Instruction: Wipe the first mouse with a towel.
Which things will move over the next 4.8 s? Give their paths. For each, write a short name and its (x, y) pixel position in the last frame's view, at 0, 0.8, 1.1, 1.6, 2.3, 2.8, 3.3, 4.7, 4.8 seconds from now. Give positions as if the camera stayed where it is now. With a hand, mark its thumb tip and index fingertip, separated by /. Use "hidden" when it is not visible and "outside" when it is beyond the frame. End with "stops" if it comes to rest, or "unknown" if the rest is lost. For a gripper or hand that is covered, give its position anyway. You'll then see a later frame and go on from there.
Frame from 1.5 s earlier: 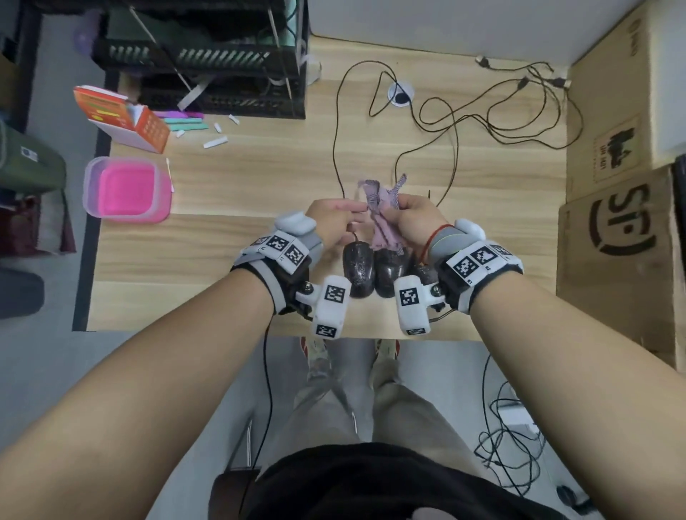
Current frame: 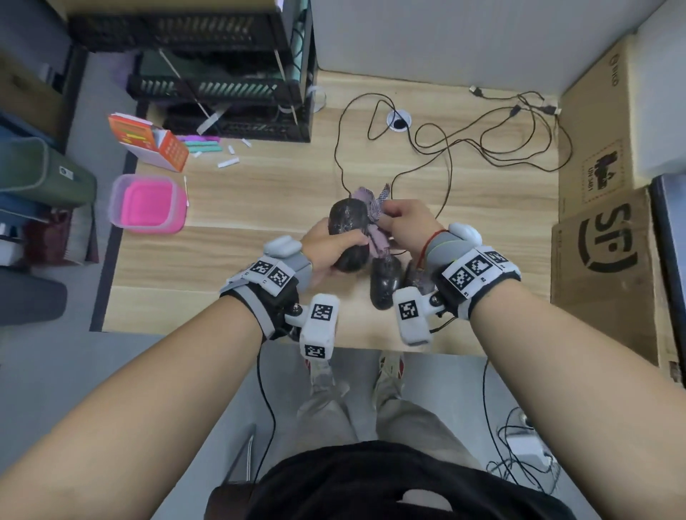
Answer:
black wired mouse: (348, 233) (330, 178) (333, 183) (331, 166) (331, 193) (334, 183) (333, 167) (334, 200) (342, 188)
small purple towel: (374, 218) (341, 198) (381, 164) (351, 226) (347, 165) (343, 146) (383, 169) (333, 156) (342, 135)
left hand: (366, 244)/(363, 232) (304, 144)/(340, 169) (316, 143)/(344, 175) (313, 130)/(349, 157) (337, 143)/(360, 164) (323, 124)/(366, 133) (321, 129)/(353, 151) (356, 219)/(357, 186) (361, 226)/(353, 182)
right hand: (373, 220)/(376, 230) (361, 213)/(347, 214) (375, 152)/(378, 133) (353, 228)/(348, 222) (344, 162)/(342, 147) (347, 144)/(347, 137) (376, 158)/(377, 134) (337, 163)/(354, 150) (349, 137)/(365, 131)

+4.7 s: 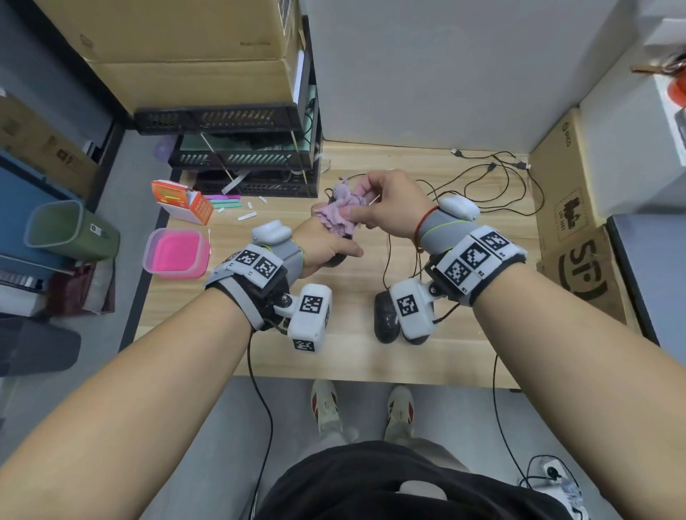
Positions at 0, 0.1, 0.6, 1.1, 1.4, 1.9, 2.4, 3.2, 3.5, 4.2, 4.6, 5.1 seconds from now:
black wired mouse: (340, 242) (346, 233) (333, 228) (327, 213) (328, 216) (329, 222) (337, 228) (326, 235) (343, 216) (332, 223) (331, 218) (324, 206)
small purple towel: (339, 208) (345, 192) (341, 187) (350, 210) (332, 221) (344, 190) (346, 188) (337, 208) (381, 186) (348, 204) (351, 201) (342, 215)
left hand: (359, 257)/(358, 231) (363, 263)/(355, 228) (343, 201)/(347, 199) (339, 182)/(346, 199) (339, 167)/(354, 205) (309, 161)/(355, 196) (322, 168)/(354, 210) (321, 163)/(348, 199) (328, 167)/(356, 212) (321, 167)/(356, 207) (320, 171)/(335, 198) (313, 173)/(330, 191)
right hand: (341, 213)/(355, 203) (351, 193)/(363, 188) (349, 190)/(357, 187) (352, 219)/(361, 205) (334, 233)/(339, 216) (346, 180)/(350, 167) (352, 181)/(349, 174) (341, 204)/(347, 196) (385, 175)/(389, 173) (347, 194)/(357, 196) (354, 188)/(361, 212) (342, 213)/(354, 215)

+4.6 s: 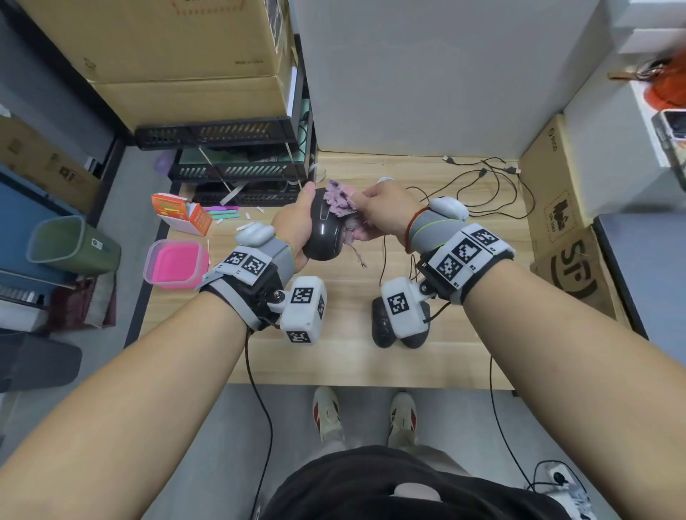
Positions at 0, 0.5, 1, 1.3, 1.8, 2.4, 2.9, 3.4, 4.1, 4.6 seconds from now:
black wired mouse: (325, 225) (318, 214) (324, 237) (316, 241) (331, 238) (317, 244) (302, 233) (308, 243) (296, 243) (303, 228)
small purple towel: (343, 208) (334, 221) (345, 206) (342, 213) (356, 194) (346, 204) (361, 231) (344, 208) (360, 199) (356, 233)
left hand: (313, 180)/(328, 206) (307, 182)/(323, 199) (311, 188)/(324, 209) (317, 178)/(321, 205) (329, 188)/(335, 217) (335, 203)/(338, 219) (326, 186)/(327, 202) (332, 199)/(331, 218) (322, 188)/(316, 218) (315, 173)/(325, 182)
right hand: (346, 195)/(353, 218) (334, 219)/(346, 220) (345, 216)/(355, 221) (341, 214)/(354, 224) (358, 195)/(360, 206) (352, 215)/(334, 201) (374, 229)/(369, 227) (344, 222)/(340, 214) (361, 203)/(362, 204) (366, 234)/(370, 237)

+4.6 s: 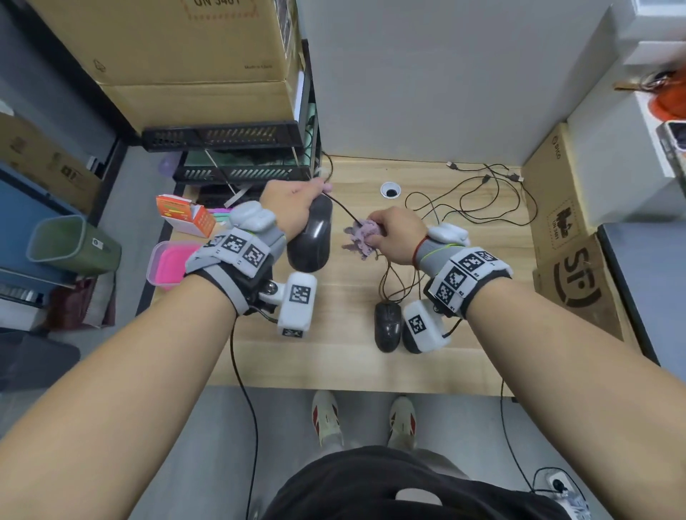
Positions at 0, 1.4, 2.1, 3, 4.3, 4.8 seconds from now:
black wired mouse: (310, 233) (305, 219) (316, 247) (328, 254) (325, 252) (304, 224)
small purple towel: (362, 238) (378, 239) (374, 178) (370, 203) (365, 209) (389, 231)
left hand: (323, 178)/(333, 187) (316, 165)/(324, 175) (336, 191)/(315, 215) (352, 211)/(344, 227) (356, 201)/(344, 212) (304, 159)/(315, 180)
right hand: (372, 239)/(377, 242) (383, 242)/(390, 244) (370, 184)/(371, 187) (369, 209)/(378, 209) (359, 217)/(366, 220) (393, 235)/(400, 239)

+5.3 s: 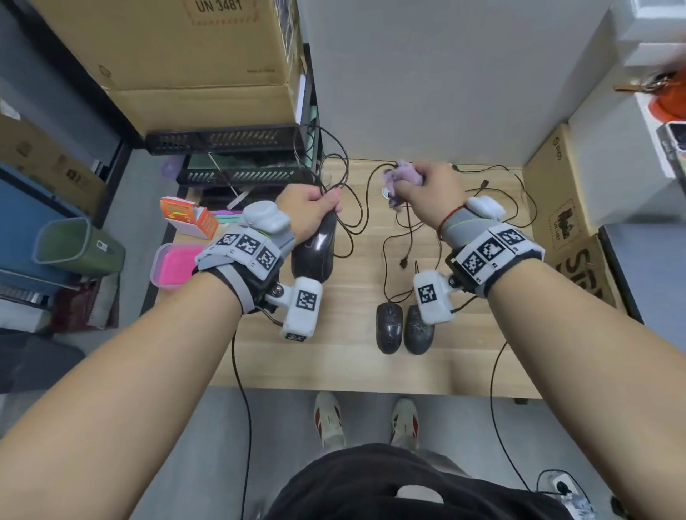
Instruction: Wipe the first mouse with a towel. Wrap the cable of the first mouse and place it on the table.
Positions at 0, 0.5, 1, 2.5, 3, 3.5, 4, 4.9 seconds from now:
black wired mouse: (315, 248) (327, 233) (301, 215) (310, 231) (309, 229) (313, 222) (305, 217) (328, 225)
small purple towel: (401, 181) (357, 200) (386, 223) (314, 224) (313, 225) (334, 217) (328, 256) (340, 311)
left hand: (340, 187)/(339, 213) (341, 169)/(328, 206) (300, 162)/(308, 176) (295, 176)/(303, 191) (298, 169)/(307, 187) (295, 160)/(308, 179) (283, 157)/(296, 174) (311, 184)/(306, 197)
right hand: (399, 185)/(396, 190) (357, 213)/(366, 214) (390, 228)/(401, 232) (315, 224)/(324, 216) (318, 225)/(328, 218) (330, 239)/(324, 236) (333, 254)/(320, 249) (314, 230)/(318, 230)

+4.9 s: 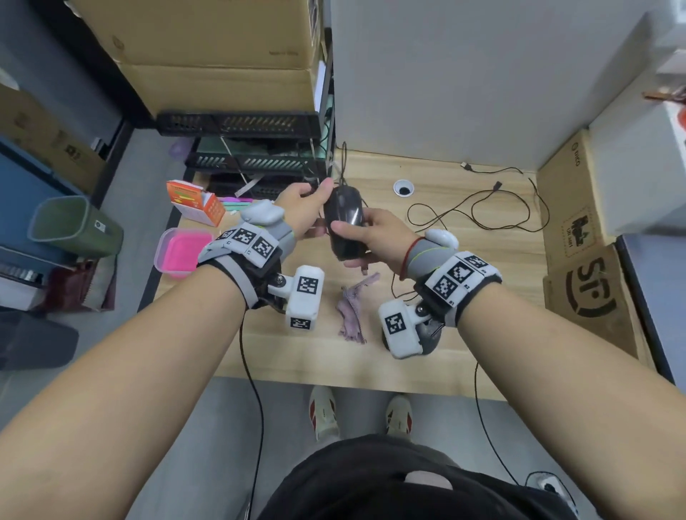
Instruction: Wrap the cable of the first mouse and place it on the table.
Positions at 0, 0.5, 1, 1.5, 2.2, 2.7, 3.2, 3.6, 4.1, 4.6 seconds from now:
black wired mouse: (345, 222) (326, 193) (325, 118) (315, 80) (317, 90) (323, 112) (349, 154) (364, 125) (324, 113) (355, 140)
left hand: (330, 178)/(323, 191) (360, 188)/(346, 185) (353, 95)/(347, 108) (343, 53)/(339, 63) (339, 69)/(339, 83) (344, 127)/(328, 123) (365, 171)/(349, 152) (371, 156)/(346, 113) (343, 140)/(315, 106) (362, 164)/(347, 123)
right hand: (332, 227)/(334, 226) (371, 170)/(373, 163) (349, 139)/(345, 160) (357, 126)/(352, 129) (336, 99)/(339, 124) (348, 109)/(359, 125) (341, 116)/(353, 121) (372, 113)/(376, 123) (341, 136)/(342, 153) (364, 91)/(373, 110)

